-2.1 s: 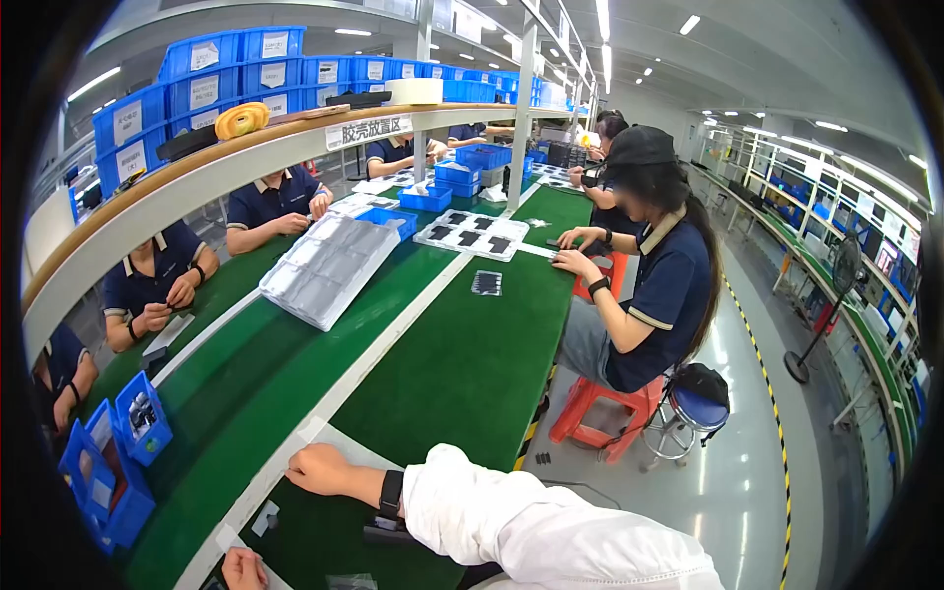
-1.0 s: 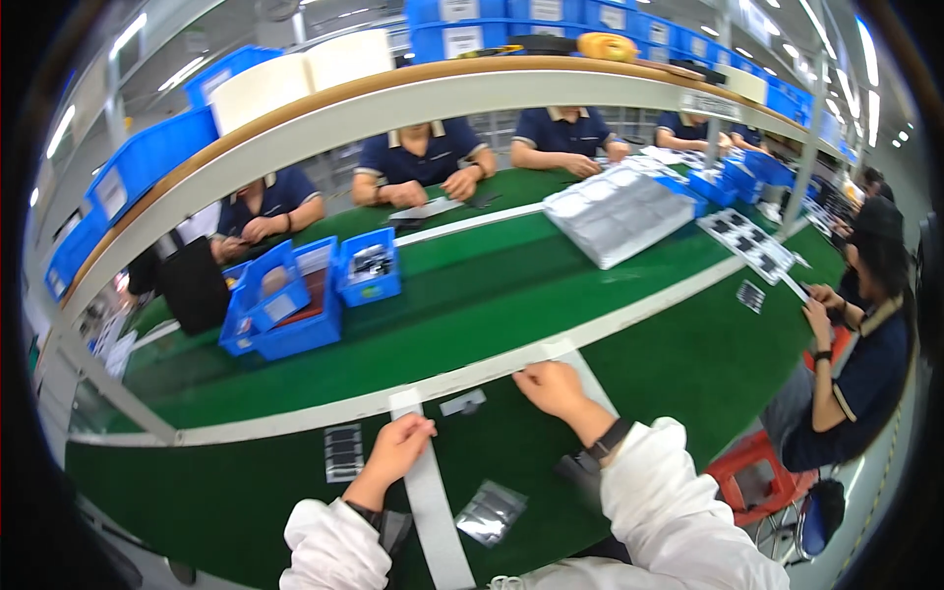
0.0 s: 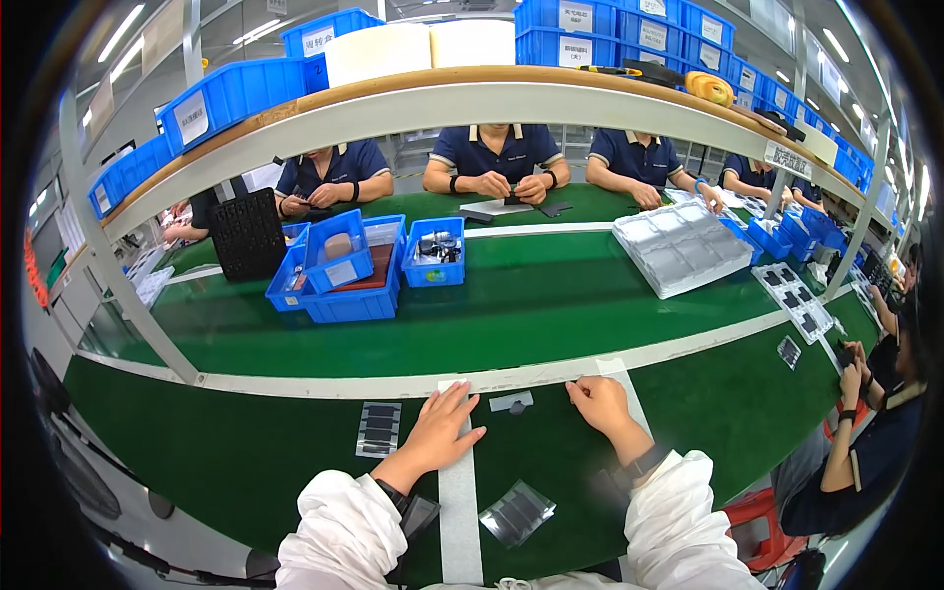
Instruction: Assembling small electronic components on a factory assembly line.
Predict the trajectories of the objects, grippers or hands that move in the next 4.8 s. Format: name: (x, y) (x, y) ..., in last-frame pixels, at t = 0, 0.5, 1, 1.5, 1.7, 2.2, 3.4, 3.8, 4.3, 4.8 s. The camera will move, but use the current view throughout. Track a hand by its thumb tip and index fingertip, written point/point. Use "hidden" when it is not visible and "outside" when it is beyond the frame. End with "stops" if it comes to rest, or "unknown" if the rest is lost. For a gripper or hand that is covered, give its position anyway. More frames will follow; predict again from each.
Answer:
right hand: (570, 386)/(578, 395) (566, 387)/(575, 397) (557, 385)/(563, 394) (562, 373)/(564, 380) (572, 375)/(575, 382) (562, 389)/(563, 391) (571, 391)/(596, 404) stops

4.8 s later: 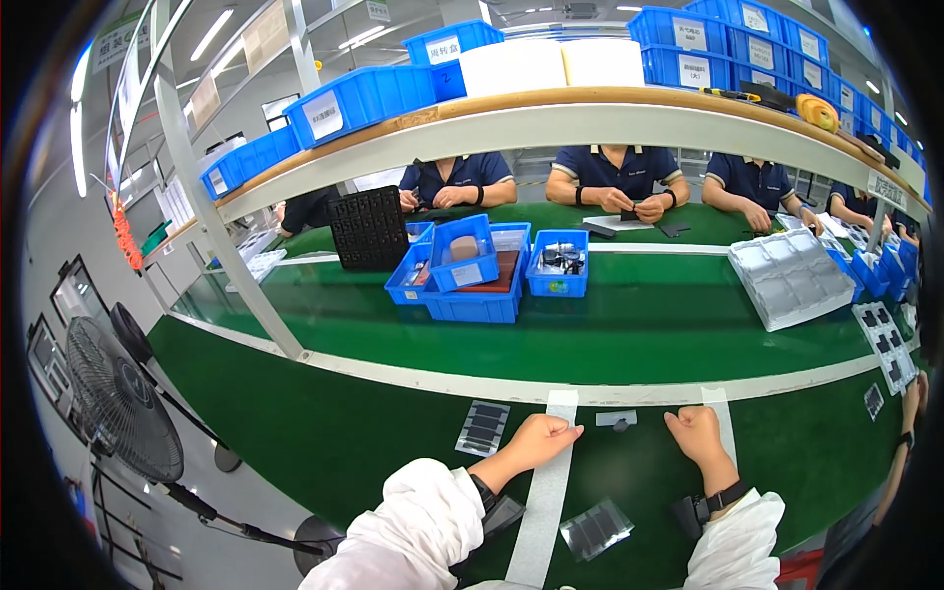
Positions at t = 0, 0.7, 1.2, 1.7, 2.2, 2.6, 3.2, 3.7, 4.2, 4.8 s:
right hand: (669, 417)/(690, 432) (669, 416)/(690, 431) (667, 417)/(688, 432) (642, 410)/(651, 419) (657, 419)/(670, 432) (658, 416)/(677, 431) (661, 420)/(681, 434) (668, 421)/(688, 432) stops

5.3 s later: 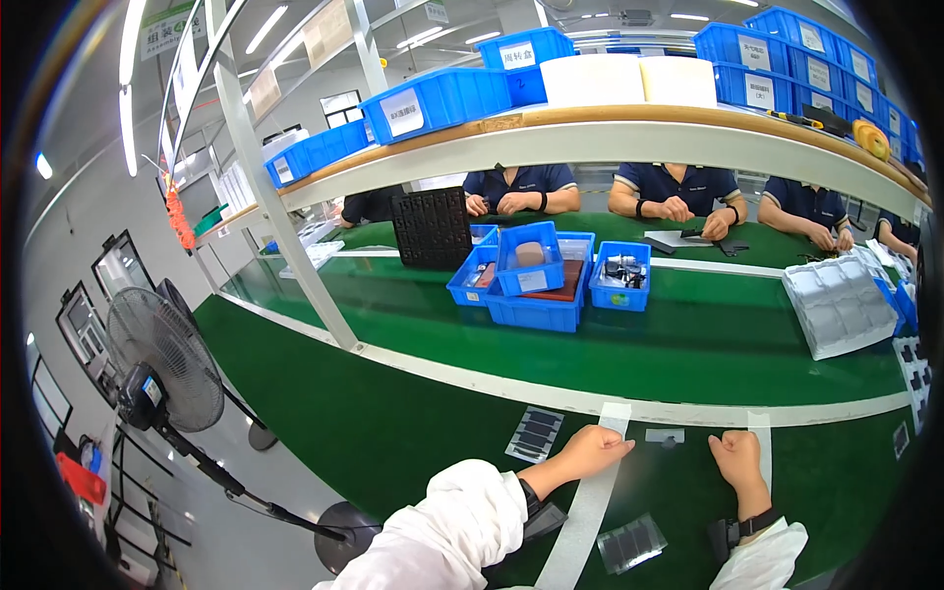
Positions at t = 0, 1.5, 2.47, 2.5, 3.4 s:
left hand: (630, 442)/(596, 450) (611, 413)/(589, 432) stops

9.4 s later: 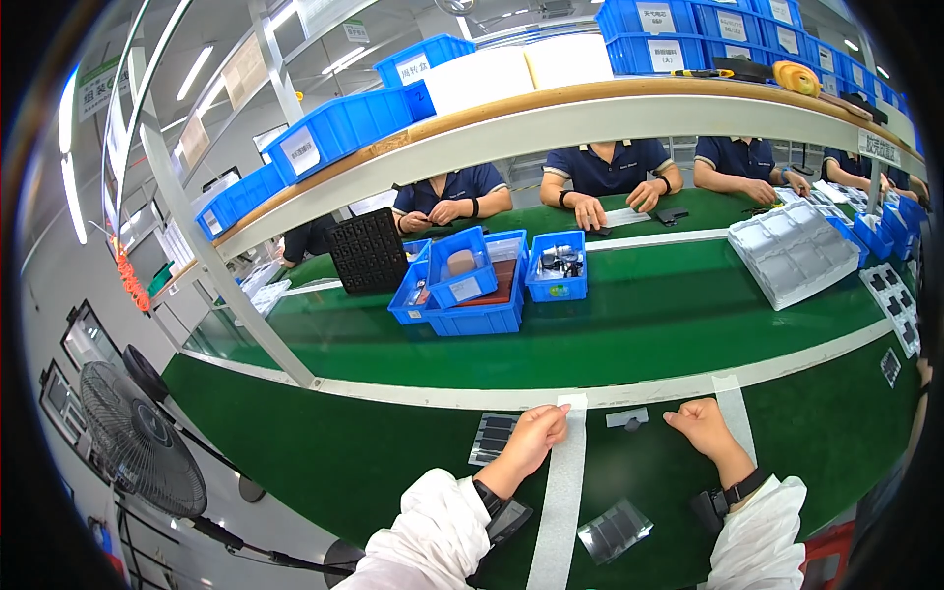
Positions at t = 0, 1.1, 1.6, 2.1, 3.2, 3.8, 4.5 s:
right hand: (667, 416)/(696, 427) (653, 412)/(679, 423) (650, 412)/(670, 424) (703, 392)/(717, 405) (684, 431)/(710, 422) (672, 430)/(698, 427) (668, 392)/(691, 363)

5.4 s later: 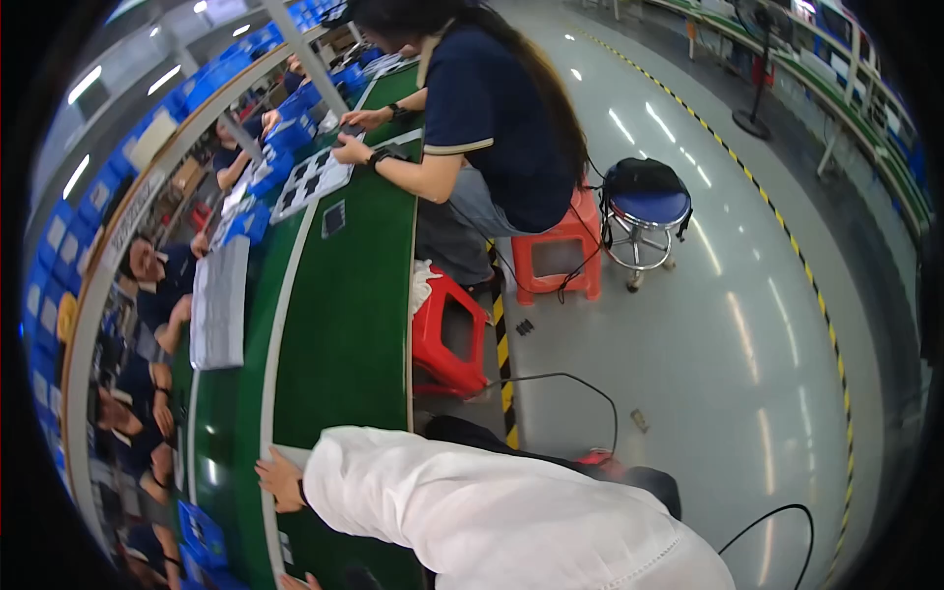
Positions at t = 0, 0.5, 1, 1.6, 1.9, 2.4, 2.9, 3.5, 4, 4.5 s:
left hand: (306, 569)/(281, 566) (304, 573)/(283, 569) (315, 572)/(284, 572) (326, 567)/(293, 572) (326, 560)/(296, 566) (298, 572)/(299, 567) (296, 575)/(303, 571) (294, 578)/(305, 575) (296, 570)/(309, 572) (297, 563)/(309, 563)
right hand: (280, 506)/(265, 478) (276, 500)/(270, 491) (283, 501)/(273, 484) (296, 497)/(273, 490) (296, 499)/(280, 496) (270, 481)/(275, 485) (270, 497)/(279, 504) (276, 495)/(284, 502) (286, 502)/(300, 497) (274, 489)/(290, 486)

